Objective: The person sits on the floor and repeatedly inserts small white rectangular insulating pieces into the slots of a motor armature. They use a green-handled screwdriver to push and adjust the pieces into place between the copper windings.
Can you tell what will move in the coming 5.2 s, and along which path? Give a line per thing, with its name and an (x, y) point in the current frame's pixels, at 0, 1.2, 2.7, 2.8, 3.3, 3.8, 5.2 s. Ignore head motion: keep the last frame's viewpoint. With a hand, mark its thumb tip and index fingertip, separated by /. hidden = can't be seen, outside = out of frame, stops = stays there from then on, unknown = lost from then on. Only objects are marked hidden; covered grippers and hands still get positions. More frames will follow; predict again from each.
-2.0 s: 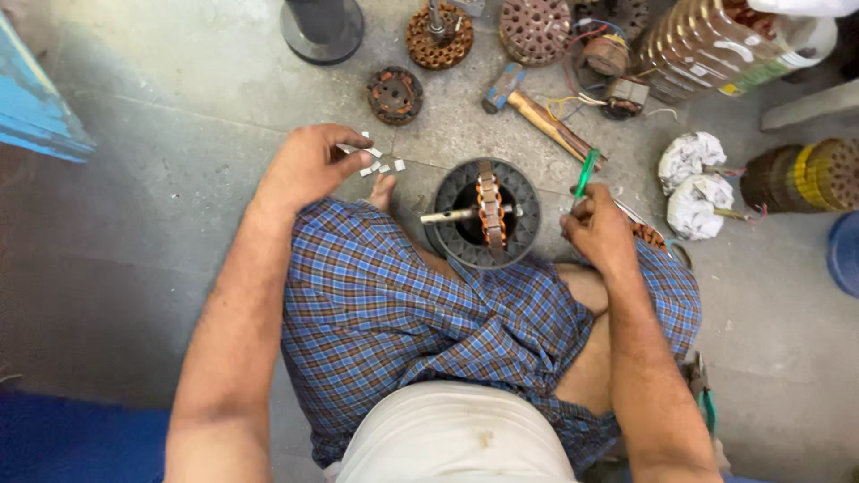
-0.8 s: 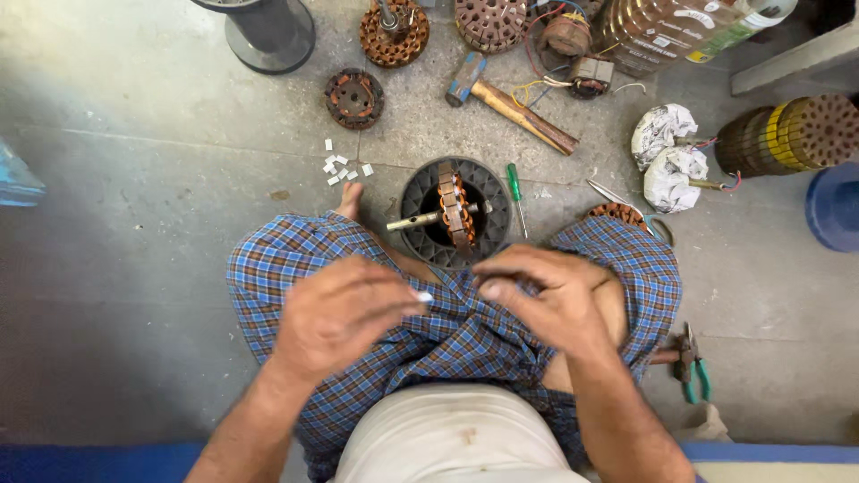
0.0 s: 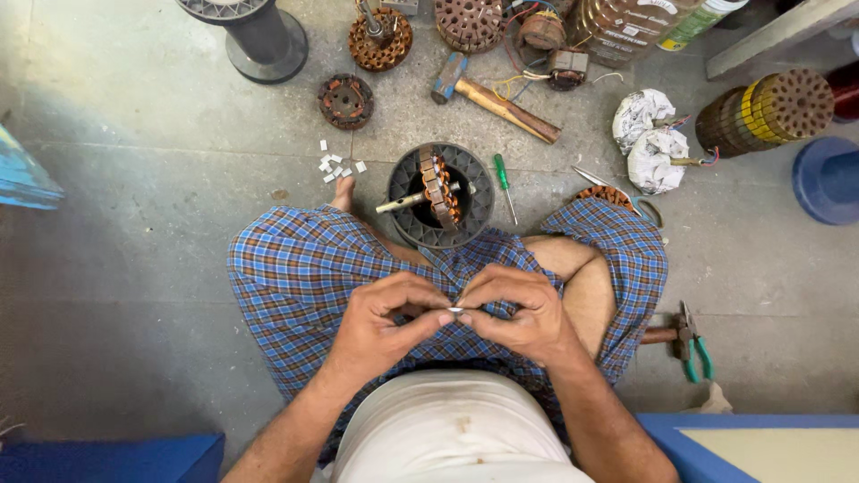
small white insulating piece: (455, 310) (430, 204) (429, 199) (428, 198) hidden hidden hidden
left hand: (448, 321)/(446, 306) (412, 220)/(408, 154) (415, 216)/(407, 154) (411, 214)/(404, 154) (412, 223)/(404, 207) (413, 224)/(404, 214) (409, 215)/(403, 206)
right hand: (465, 320)/(465, 307) (442, 215)/(435, 195) (439, 216)/(430, 196) (439, 217)/(430, 195) (439, 217)/(436, 202) (435, 217)/(429, 205) (432, 215)/(433, 197)

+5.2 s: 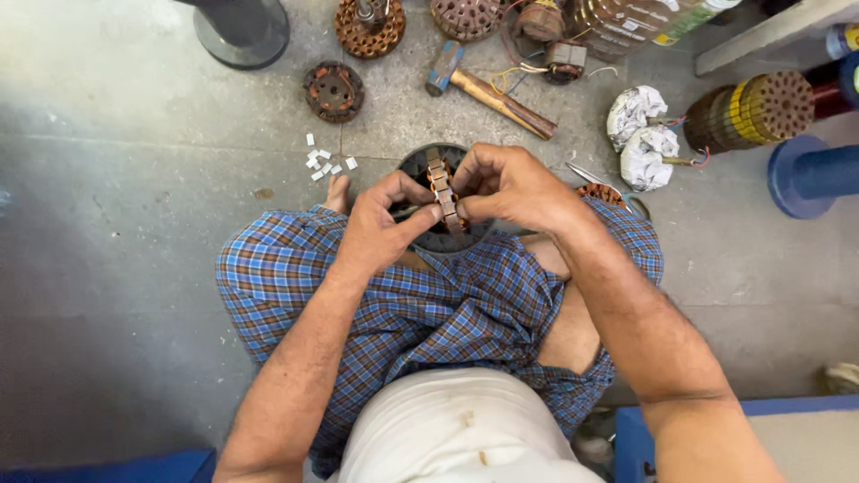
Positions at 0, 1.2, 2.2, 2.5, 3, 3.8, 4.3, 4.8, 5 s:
green-handled screwdriver: hidden (574, 184) (531, 214) (538, 229) (533, 239) (532, 233) (511, 222) (521, 176) (526, 171)
left hand: (437, 210)/(429, 201) (452, 223)/(447, 142) (444, 225)/(446, 156) (447, 230)/(450, 160) (448, 232)/(452, 162) (447, 222)/(442, 158) (469, 241)/(441, 210) stops
right hand: (460, 210)/(460, 190) (525, 207)/(558, 170) (488, 218)/(522, 201) (496, 226)/(528, 216) (489, 233)/(517, 227) (489, 222)/(512, 219) (474, 210)/(494, 199) (486, 194)/(511, 164) (489, 192)/(514, 162)

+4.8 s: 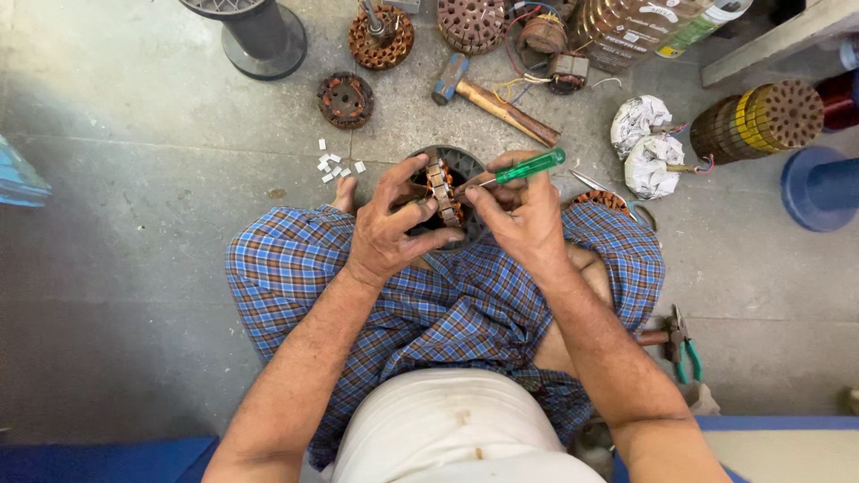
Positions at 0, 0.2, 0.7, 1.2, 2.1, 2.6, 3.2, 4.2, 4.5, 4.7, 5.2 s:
green-handled screwdriver: (510, 173) (515, 167) (511, 174) (560, 138) (498, 159) stops
small white insulating piece: hidden hidden hidden hidden hidden (462, 273) (480, 293) (464, 192) (459, 195) stops
left hand: (460, 237)/(433, 207) (460, 238)/(433, 207) (462, 238)/(431, 207) (325, 160)/(325, 142) (315, 162)/(312, 151) (456, 281)/(450, 270) (473, 299)/(468, 290) (431, 198)/(432, 132) (435, 203)/(438, 136) stops
right hand: (476, 190)/(499, 161) (479, 188)/(503, 159) (474, 191)/(501, 165) (527, 162)/(547, 136) (497, 200)/(512, 169) (472, 290)/(472, 262) (488, 298)/(493, 283) (474, 201)/(472, 183) (468, 203)/(464, 182) stops

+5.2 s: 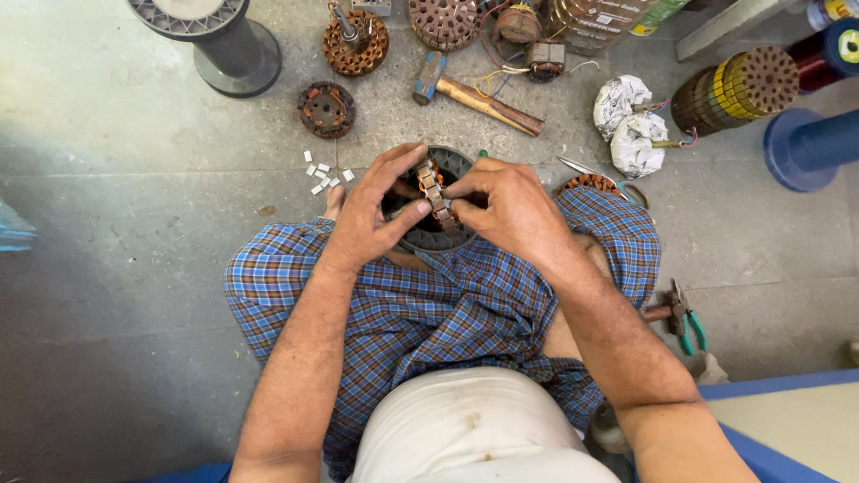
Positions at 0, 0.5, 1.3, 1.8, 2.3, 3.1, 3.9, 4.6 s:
green-handled screwdriver: (483, 154) (483, 154) (483, 154) (483, 154) (483, 154) (483, 154) (483, 154) (552, 146)
left hand: (431, 210)/(422, 150) (434, 222)/(423, 148) (433, 222)/(421, 150) (432, 218)/(420, 149) (426, 217)/(402, 158) (422, 219)/(416, 211) (461, 253)/(423, 157) (438, 225)/(421, 147)
right hand: (460, 207)/(449, 188) (458, 208)/(446, 189) (454, 214)/(446, 195) (454, 211)/(446, 191) (454, 208)/(449, 194) (445, 209)/(441, 184) (490, 185)/(493, 182) (520, 179)/(541, 150)

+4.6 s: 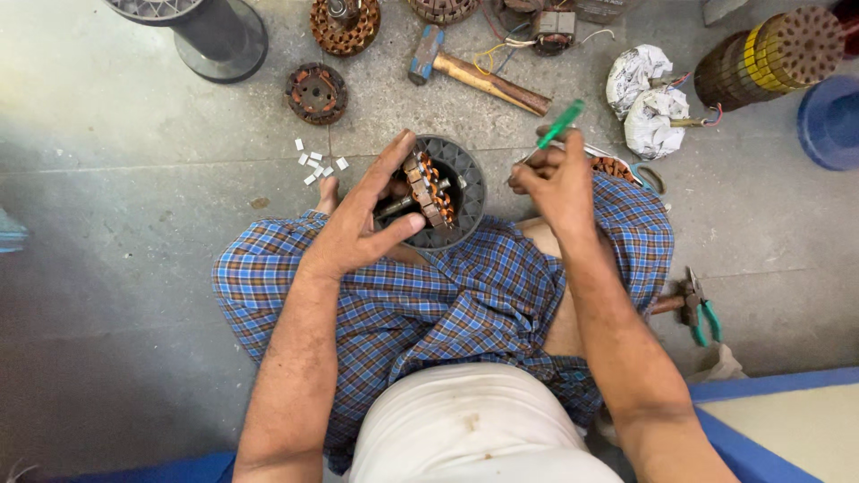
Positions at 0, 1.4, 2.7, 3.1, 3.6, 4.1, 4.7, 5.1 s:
green-handled screwdriver: (550, 134) (474, 290) (503, 237) (504, 253) (494, 253) (457, 240) (392, 157) (422, 175)
left hand: (424, 225)/(405, 140) (431, 219)/(418, 146) (423, 225)/(414, 156) stops
right hand: (519, 168)/(542, 136) (452, 257)/(449, 249) (464, 216)/(488, 204) (461, 222)/(482, 223) (459, 228)/(479, 216) (450, 217)/(464, 181) (433, 188)/(420, 127) (456, 192)/(447, 137)

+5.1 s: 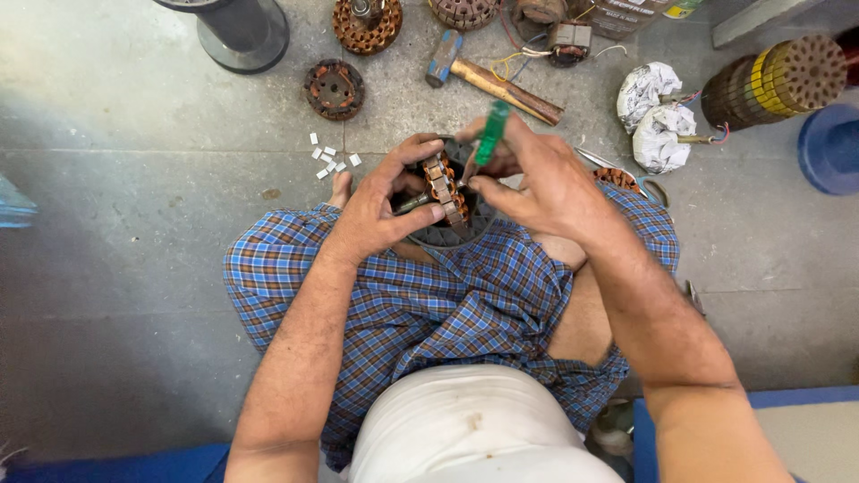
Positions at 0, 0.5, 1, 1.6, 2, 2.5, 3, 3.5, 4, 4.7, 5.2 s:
green-handled screwdriver: (486, 145) (500, 260) (492, 278) (521, 247) (513, 237) (509, 202) (512, 183) (496, 184) (506, 134) (497, 181) (510, 156)
left hand: (441, 219)/(438, 150) (438, 216)/(438, 146) (442, 213)/(439, 147) (439, 217)/(439, 149) (437, 216)/(436, 151) (437, 212)/(437, 150) (464, 234)/(434, 191) (457, 235)/(436, 209) (462, 239)/(434, 216) (459, 238)/(432, 215) (285, 171)/(284, 150)
right hand: (478, 185)/(474, 130) (469, 233)/(484, 236) (467, 237)/(466, 235) (474, 229)/(484, 234) (482, 227)/(479, 225) (474, 207)/(480, 203) (474, 191)/(493, 151) (462, 194)/(480, 168) (470, 177)/(482, 131) (462, 198)/(476, 176) (508, 186)/(514, 154)

